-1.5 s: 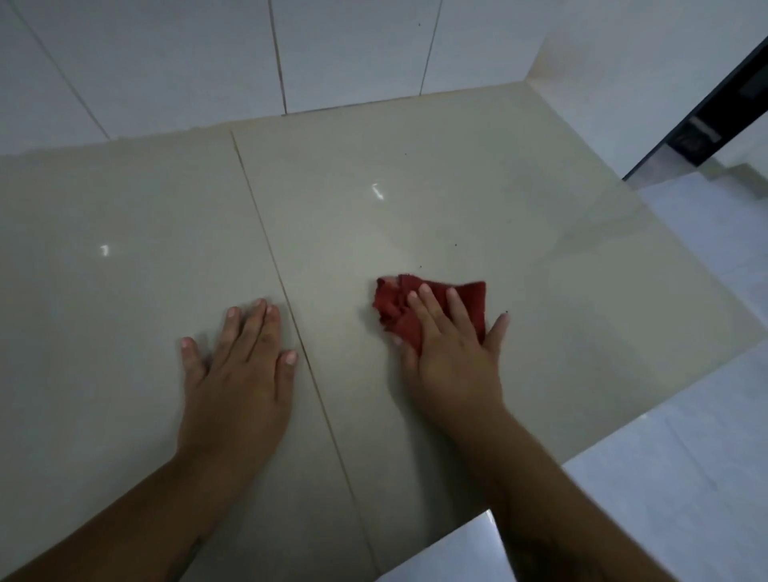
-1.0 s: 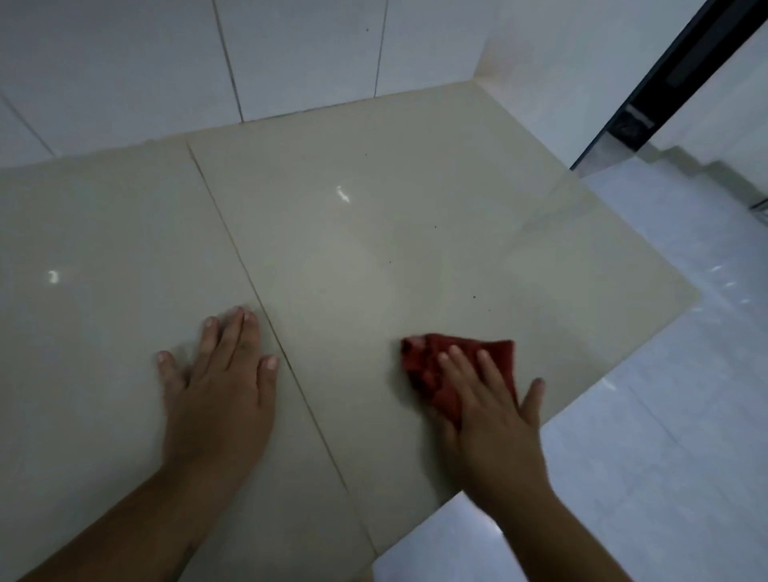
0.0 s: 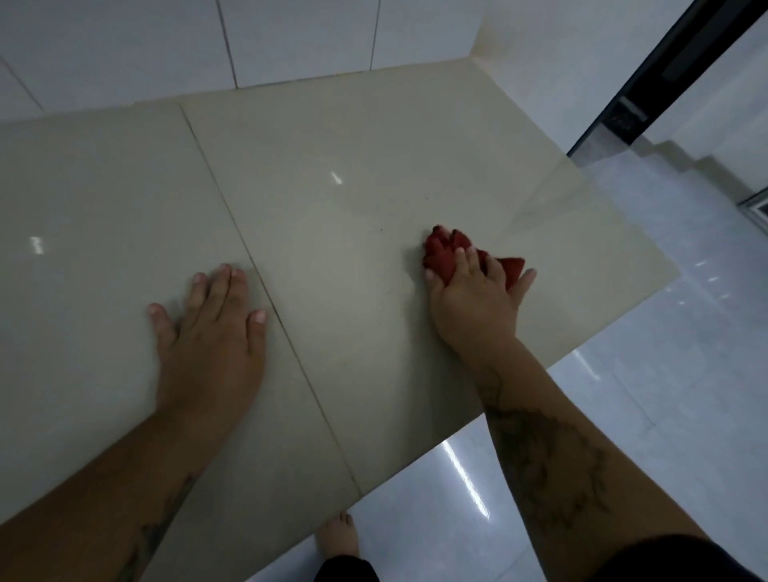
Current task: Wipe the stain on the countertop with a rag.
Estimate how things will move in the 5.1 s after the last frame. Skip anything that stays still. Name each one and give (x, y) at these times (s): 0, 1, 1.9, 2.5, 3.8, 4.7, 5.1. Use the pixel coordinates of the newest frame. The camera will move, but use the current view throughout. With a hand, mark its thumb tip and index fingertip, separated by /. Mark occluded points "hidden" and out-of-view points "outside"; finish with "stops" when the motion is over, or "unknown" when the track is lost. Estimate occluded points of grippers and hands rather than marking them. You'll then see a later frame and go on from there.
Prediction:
red rag: (470, 264) (317, 325) outside (53, 523) (190, 217) outside (131, 414)
left hand: (256, 312)/(235, 273) outside outside outside outside outside outside
right hand: (435, 268)/(461, 246) (278, 359)/(293, 307) outside outside (148, 250)/(168, 208) outside (68, 477)/(103, 391)

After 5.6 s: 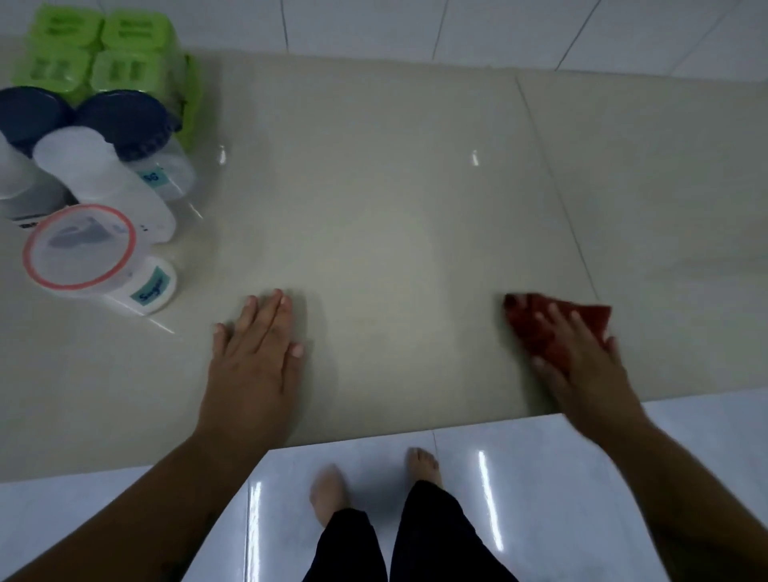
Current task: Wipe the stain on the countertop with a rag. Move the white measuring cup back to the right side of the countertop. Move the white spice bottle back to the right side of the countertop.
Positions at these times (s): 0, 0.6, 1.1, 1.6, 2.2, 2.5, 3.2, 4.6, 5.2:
red rag: (556, 330) (462, 338) (453, 339) (453, 340) (445, 306) stops
white measuring cup with red rim: (98, 258) (98, 258) (98, 258) (98, 258) (98, 258) (114, 263) (487, 102) (553, 74) (553, 74)
white salt bottle: (106, 182) (106, 182) (106, 182) (106, 182) (106, 182) (106, 182) (106, 182) (106, 182) (113, 198)
seasoning sauce bottle: (22, 186) (22, 186) (22, 186) (22, 186) (22, 186) (22, 186) (22, 186) (22, 186) (42, 193)
left hand: (293, 344)/(284, 298) (399, 317)/(366, 286) (431, 360)/(400, 305) (442, 344)/(417, 300) (64, 340)/(51, 324) (69, 322)/(40, 297) (407, 153)/(384, 119) (286, 115)/(274, 58) (33, 187)/outside
right hand: (530, 354)/(536, 311) (473, 319)/(471, 268) (468, 326)/(466, 285) (472, 331)/(468, 282) (183, 291)/(172, 215) (64, 308)/(80, 210) (485, 86)/(523, 38) (337, 102)/(361, 20) (52, 191)/(52, 125)

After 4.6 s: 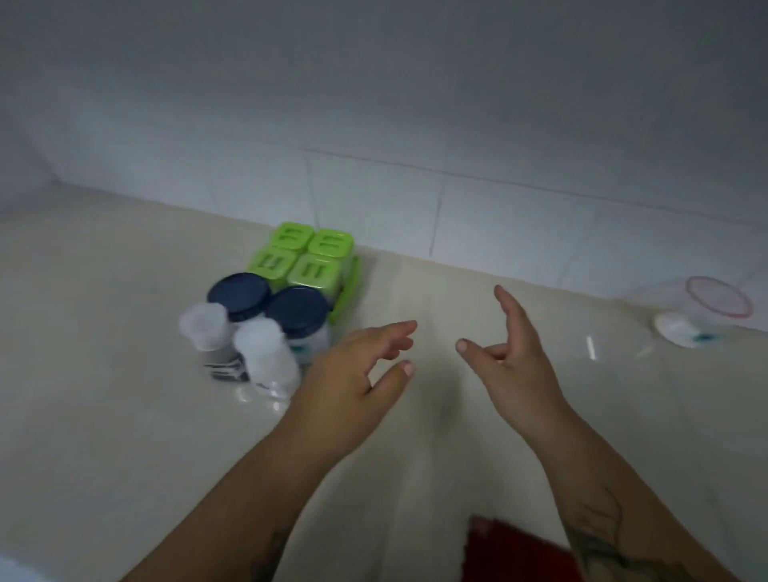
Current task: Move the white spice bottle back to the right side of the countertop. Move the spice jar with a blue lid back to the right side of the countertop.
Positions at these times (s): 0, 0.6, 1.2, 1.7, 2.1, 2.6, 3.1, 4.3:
white salt bottle: (268, 356) (262, 361) (550, 349) (644, 296) (636, 290) (640, 291) stops
seasoning sauce bottle: (216, 342) (226, 347) (470, 338) (607, 289) (612, 282) (597, 276) stops
spice jar with blue lid: (301, 322) (301, 322) (301, 322) (301, 322) (301, 322) (301, 322) (294, 319) (543, 283)
spice jar with blue lid: (241, 300) (241, 300) (241, 300) (241, 300) (241, 300) (241, 300) (239, 307) (497, 272)
left hand: (412, 364)/(416, 319) (223, 347)/(218, 297) (495, 334)/(496, 283) (622, 285)/(622, 247) (621, 275)/(624, 243) (519, 268)/(503, 230) (234, 307)/(231, 257) (501, 291)/(501, 248)
right hand: (458, 340)/(494, 286) (232, 355)/(254, 309) (540, 341)/(545, 297) (651, 290)/(658, 256) (652, 279)/(660, 249) (603, 265)/(621, 230) (271, 319)/(294, 263) (538, 286)/(544, 265)

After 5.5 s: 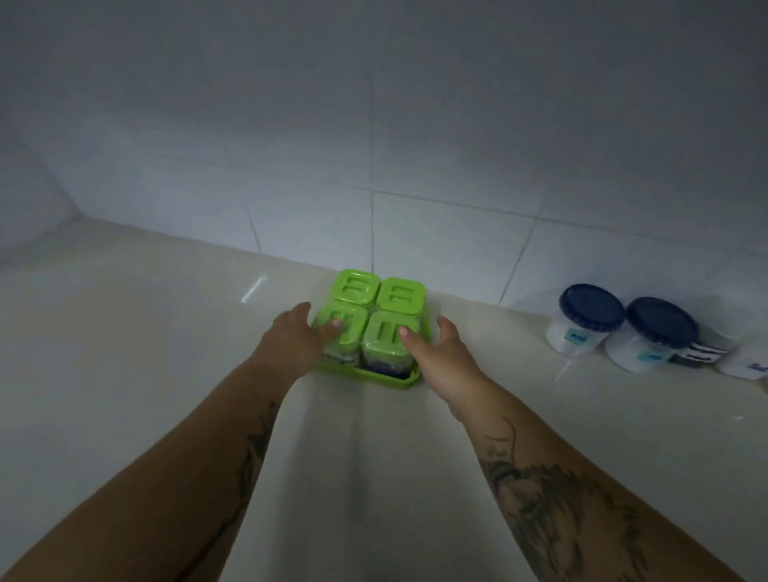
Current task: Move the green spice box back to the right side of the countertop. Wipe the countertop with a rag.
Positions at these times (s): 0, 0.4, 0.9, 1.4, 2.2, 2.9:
green spice box: (376, 326) (384, 325) (488, 321) (492, 321) (497, 326) (497, 326)
left hand: (340, 318)/(315, 312) (351, 320)/(346, 338) (462, 317)/(456, 331) (472, 313)/(458, 327) outside/(552, 502) outside
right hand: (401, 327)/(427, 321) (402, 333)/(425, 329) (518, 333)/(533, 333) (525, 330)/(534, 332) outside outside

